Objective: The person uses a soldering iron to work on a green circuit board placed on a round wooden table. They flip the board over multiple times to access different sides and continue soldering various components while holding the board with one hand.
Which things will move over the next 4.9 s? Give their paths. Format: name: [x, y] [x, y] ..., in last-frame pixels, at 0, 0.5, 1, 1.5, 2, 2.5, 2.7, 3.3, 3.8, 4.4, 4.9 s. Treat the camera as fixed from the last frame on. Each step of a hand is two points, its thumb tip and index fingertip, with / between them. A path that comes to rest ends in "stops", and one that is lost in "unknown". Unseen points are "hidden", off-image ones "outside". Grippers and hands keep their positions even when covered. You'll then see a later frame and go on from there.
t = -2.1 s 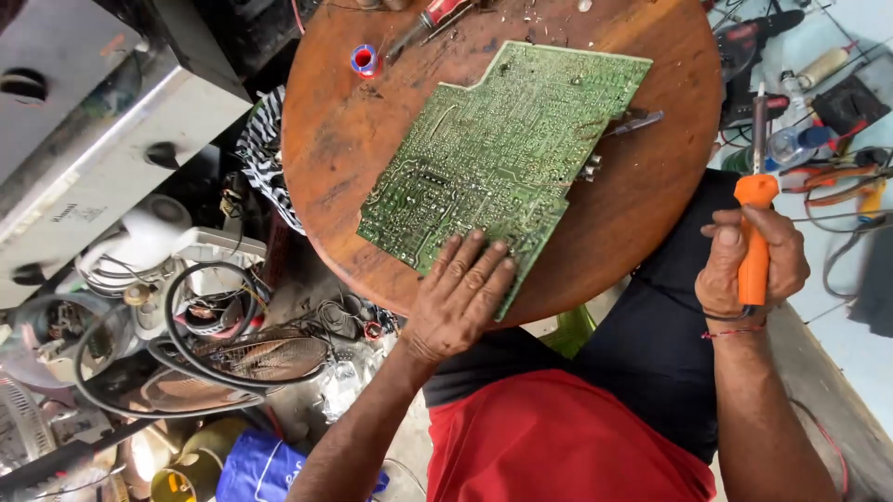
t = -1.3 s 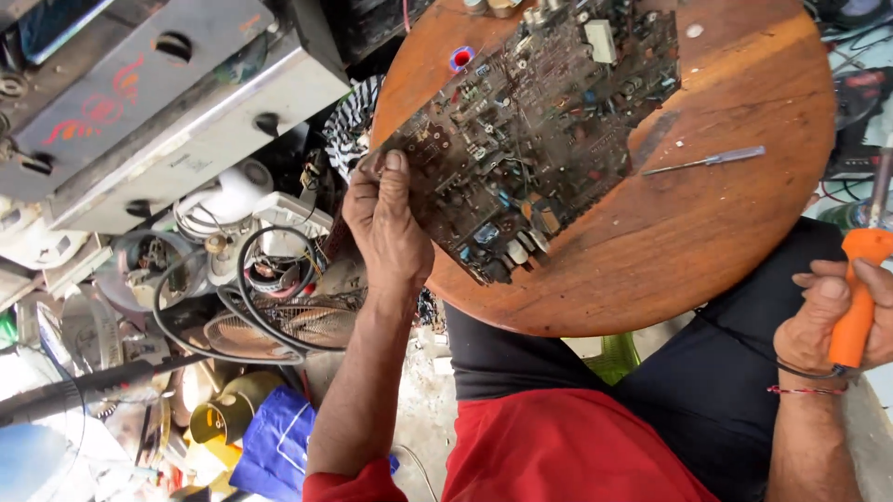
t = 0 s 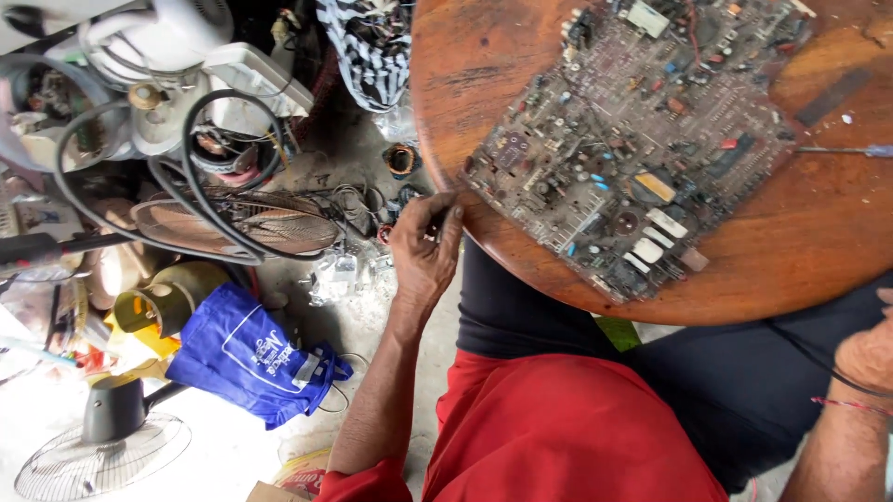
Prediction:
green circuit board: [642, 139] [642, 139] [642, 139] [642, 139] [637, 130] [684, 83] [802, 68] [858, 241] [743, 193] [729, 160] [709, 123]
orange-handled soldering iron: hidden hidden [857, 390] [852, 413] [768, 296] [756, 296] [840, 332] outside [792, 261] [735, 261] [777, 228]
left hand: [456, 210]/[454, 197] [478, 224]/[476, 221] [471, 171]/[461, 164] [392, 157]/[428, 159] [471, 183]/[457, 170] [489, 180]/[492, 158] [536, 196]/[542, 160] [604, 316]/[639, 275] [554, 328]/[572, 289] [582, 288]/[593, 279] [584, 257]/[597, 267]

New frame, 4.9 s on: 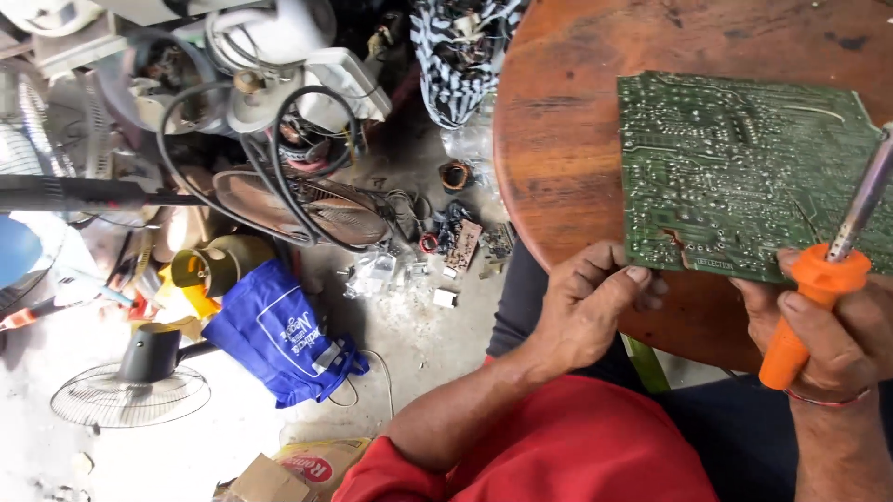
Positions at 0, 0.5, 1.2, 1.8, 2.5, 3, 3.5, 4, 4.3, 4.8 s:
green circuit board: [774, 174] [801, 190] outside outside outside outside [872, 180] [800, 165] [770, 158] [860, 121]
orange-handled soldering iron: [829, 273] outside outside outside outside outside outside [802, 234] [786, 236] outside
left hand: [642, 270]/[651, 282] [709, 274]/[721, 298] [714, 267]/[633, 182] [703, 203]/[687, 150] [690, 147]/[670, 98] [665, 156]/[617, 111] [683, 258]/[686, 249] [655, 262]/[662, 263] [653, 261]/[649, 264] [754, 197]/[747, 195]
right hand: [743, 281]/[791, 307] [874, 298]/[870, 268] [820, 210]/outside [816, 171]/outside [813, 101]/outside [814, 118]/outside [789, 234]/[871, 229] [739, 252]/[778, 269] [734, 260]/[771, 267] [869, 186]/outside

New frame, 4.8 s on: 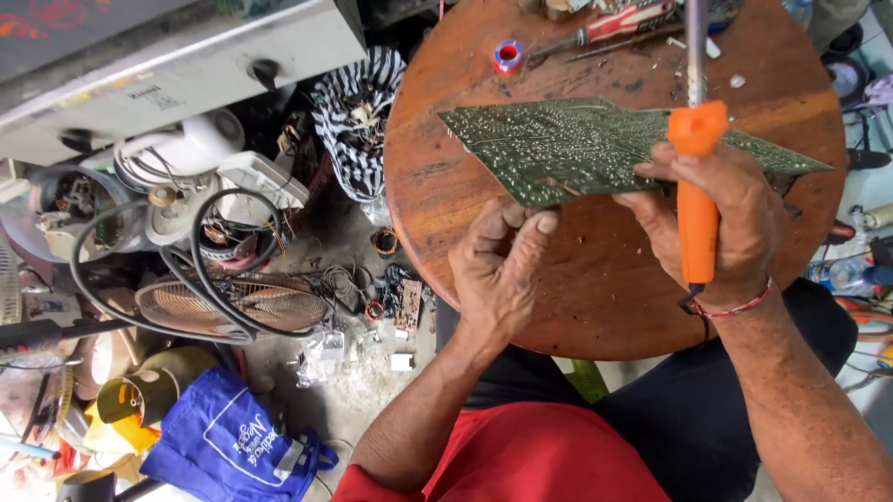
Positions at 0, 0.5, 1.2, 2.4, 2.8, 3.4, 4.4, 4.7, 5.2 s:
green circuit board: [621, 149] [642, 133] [632, 168] [607, 188] [605, 186] [598, 189] stops
orange-handled soldering iron: [696, 132] [706, 80] [663, 167] outside [692, 398] [626, 401] [653, 358] [654, 353] [657, 338]
left hand: [547, 221]/[549, 220] [552, 185]/[553, 182] [541, 254]/[534, 227] [534, 299]/[509, 314] [533, 300]/[531, 289] [530, 301]/[534, 283] [525, 302]/[531, 285] stops
right hand: [630, 195]/[678, 165] [631, 164]/[687, 119] [612, 217]/[650, 194] outside [688, 450]/[724, 435] [631, 438]/[638, 412] [672, 384]/[671, 363] [678, 380]/[670, 353] [686, 365]/[677, 334]

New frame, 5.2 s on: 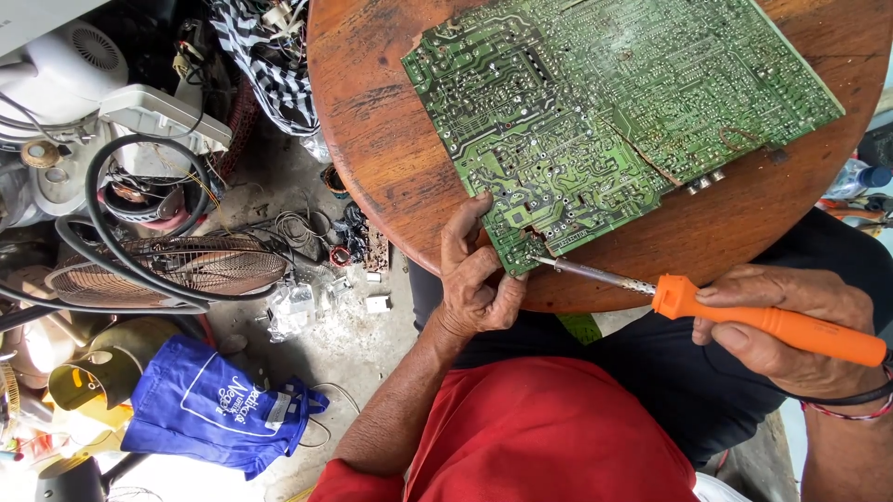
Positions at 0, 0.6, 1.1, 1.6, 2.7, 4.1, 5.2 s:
orange-handled soldering iron: [679, 297] [681, 312] [649, 348] [643, 348] [633, 377] [606, 381] [600, 386]
right hand: [714, 328]/[703, 292] [714, 344]/[706, 308] [668, 389]/[668, 352] [659, 392]/[661, 355] [632, 438]/[647, 392] [607, 425]/[634, 395] [606, 424]/[622, 397]

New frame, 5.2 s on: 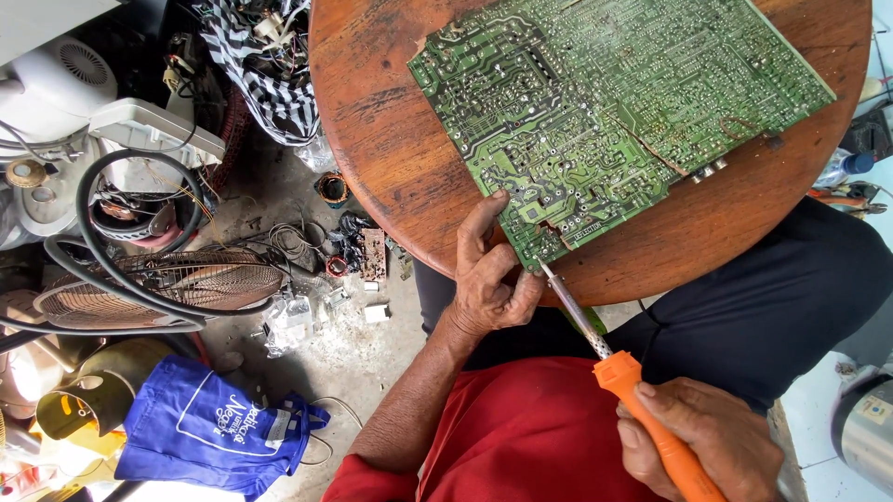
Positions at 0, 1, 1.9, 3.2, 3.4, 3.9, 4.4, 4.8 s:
green circuit board: [608, 103] [613, 114] [614, 114] [618, 110] [615, 111] [626, 106] stops
orange-handled soldering iron: [619, 375] [687, 267] [695, 278] [661, 339] [659, 342] [670, 343] stops
left hand: [534, 263]/[535, 249] [531, 268]/[531, 258] [534, 265]/[540, 256] [534, 264]/[538, 257] [533, 263]/[541, 251] [545, 263]/[546, 249] [549, 261]/[552, 241] [556, 265]/[557, 240]
right hand: [628, 413]/[643, 384] [734, 281]/[709, 248] [747, 292]/[721, 259] [680, 379]/[687, 345] [679, 379]/[686, 345] [690, 379]/[697, 346] [681, 388]/[691, 347] [685, 392]/[693, 347]

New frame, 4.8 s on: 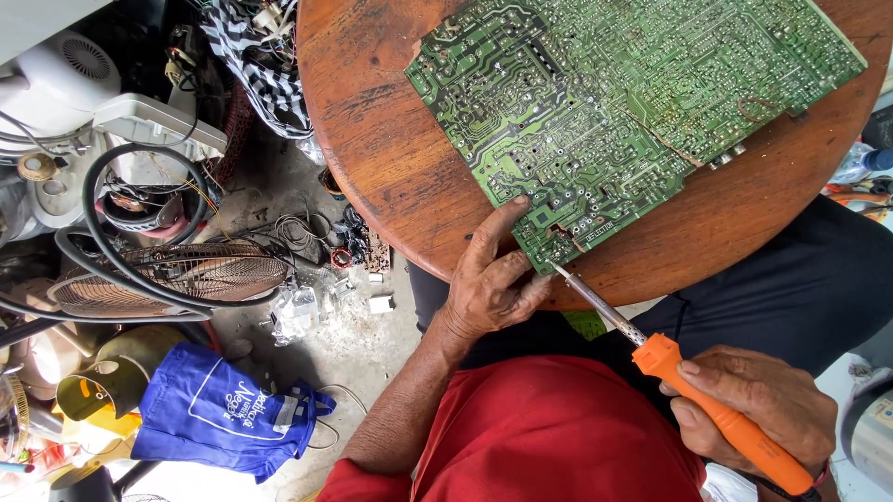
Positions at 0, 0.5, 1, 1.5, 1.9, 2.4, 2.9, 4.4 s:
green circuit board: [621, 103] [622, 101] [625, 99] [624, 98] [626, 98] [625, 98] [625, 99] [663, 71]
orange-handled soldering iron: [659, 357] [657, 368] [635, 382] [652, 372] [651, 371] [651, 368] [659, 363] [644, 149]
left hand: [547, 268]/[548, 244] [548, 269]/[548, 245] [555, 269]/[546, 254] [546, 263]/[533, 268] [546, 262]/[533, 268] [549, 266]/[543, 258] [554, 264]/[546, 252] [545, 243]/[537, 231]
right hand: [677, 402]/[686, 357] [668, 403]/[688, 375] [637, 420]/[651, 397] [656, 412]/[680, 388] [653, 411]/[676, 386] [655, 406]/[682, 383] [676, 402]/[690, 371] [619, 188]/[640, 189]

